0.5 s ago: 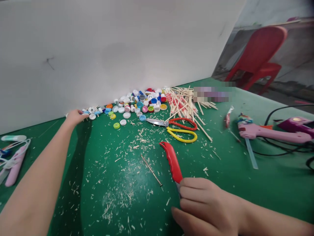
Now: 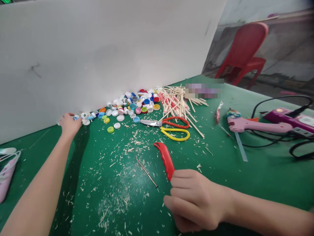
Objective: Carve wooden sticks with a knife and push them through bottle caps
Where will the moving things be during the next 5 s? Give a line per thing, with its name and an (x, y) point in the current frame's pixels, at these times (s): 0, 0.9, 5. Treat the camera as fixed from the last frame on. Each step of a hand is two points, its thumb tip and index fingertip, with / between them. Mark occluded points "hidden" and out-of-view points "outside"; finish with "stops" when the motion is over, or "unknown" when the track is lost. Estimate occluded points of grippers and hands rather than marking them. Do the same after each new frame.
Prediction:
left hand: (82, 116)/(75, 114) (162, 115)/(158, 117) (163, 101)/(175, 99)
right hand: (173, 207)/(170, 205) (169, 195)/(172, 195) (171, 172)/(175, 174)

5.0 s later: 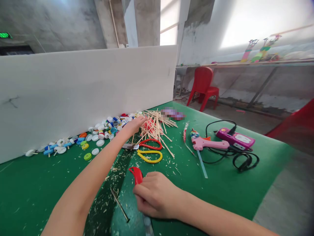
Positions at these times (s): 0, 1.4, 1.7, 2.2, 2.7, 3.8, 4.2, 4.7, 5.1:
red-handled knife: (141, 193) (134, 211) (100, 219) outside (109, 234) outside outside outside outside
wooden stick: hidden outside outside outside (50, 234) (51, 230) (52, 227) (55, 226) (55, 230)
left hand: (139, 125)/(148, 123) (45, 212)/(46, 209) (37, 213)/(38, 211) (36, 224)/(38, 217) (47, 220)/(45, 208) (49, 218)/(50, 218) (51, 215)/(50, 216) (53, 212)/(53, 214) (52, 216)/(53, 215)
right hand: (139, 197)/(143, 199) (134, 207)/(128, 199) (108, 224)/(105, 211) outside/(88, 226) outside outside outside outside outside

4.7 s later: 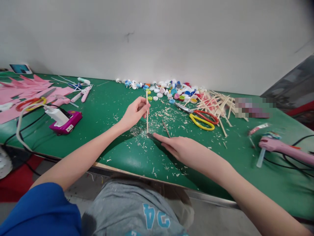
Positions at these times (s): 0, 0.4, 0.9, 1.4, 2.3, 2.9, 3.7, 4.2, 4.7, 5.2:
red-handled knife: (164, 141) (164, 143) (165, 146) (160, 140) (158, 139) (158, 139) (160, 141) stops
right hand: (164, 144)/(152, 134) (168, 146)/(154, 134) (177, 152)/(156, 136) (162, 144)/(153, 133) stops

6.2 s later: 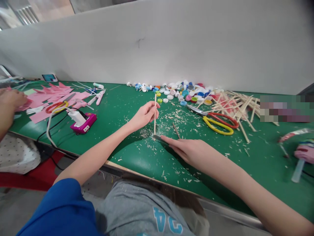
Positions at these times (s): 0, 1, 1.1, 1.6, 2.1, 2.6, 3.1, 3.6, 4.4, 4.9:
red-handled knife: (169, 143) (168, 144) (168, 144) (171, 141) (171, 142) (172, 142) (179, 134) (198, 122) (193, 127) (192, 130)
wooden stick: (155, 115) (156, 117) (156, 118) (154, 113) (155, 114) (149, 110) stops
left hand: (156, 106)/(159, 109) (158, 109)/(159, 112) (158, 110)/(159, 113) (154, 105)/(155, 107) (155, 105)/(155, 107) (147, 99)/(149, 102) (143, 99)/(146, 101) (144, 99)/(146, 102) (147, 100)/(149, 103) (147, 100)/(149, 103)
right hand: (173, 147)/(161, 136) (174, 148)/(161, 137) (173, 149)/(160, 138) (175, 145)/(163, 134) (175, 144)/(164, 136) (175, 145)/(164, 136) (182, 137)/(174, 125) (198, 124)/(194, 115) (194, 126)/(189, 119) (188, 127)/(185, 120)

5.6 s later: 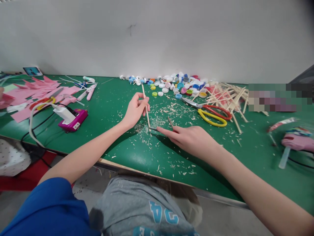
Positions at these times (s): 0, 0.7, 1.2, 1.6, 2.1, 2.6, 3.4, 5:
red-handled knife: (166, 134) (166, 137) (164, 136) (163, 134) (163, 135) (164, 136) (167, 129) (171, 128)
wooden stick: (146, 107) (147, 109) (146, 107) (147, 105) (146, 107) (133, 99) (140, 111) (144, 111)
left hand: (148, 97)/(146, 100) (148, 97)/(146, 100) (148, 97)/(146, 99) (148, 98)/(149, 100) (148, 97)/(148, 101) (131, 86)/(131, 90) (140, 101)/(141, 103) (144, 99)/(136, 82)
right hand: (172, 136)/(158, 128) (170, 140)/(156, 133) (169, 138)/(157, 130) (166, 137)/(154, 128) (160, 138)/(152, 128) (163, 138)/(153, 130) (169, 133)/(159, 122) (174, 130)/(162, 120)

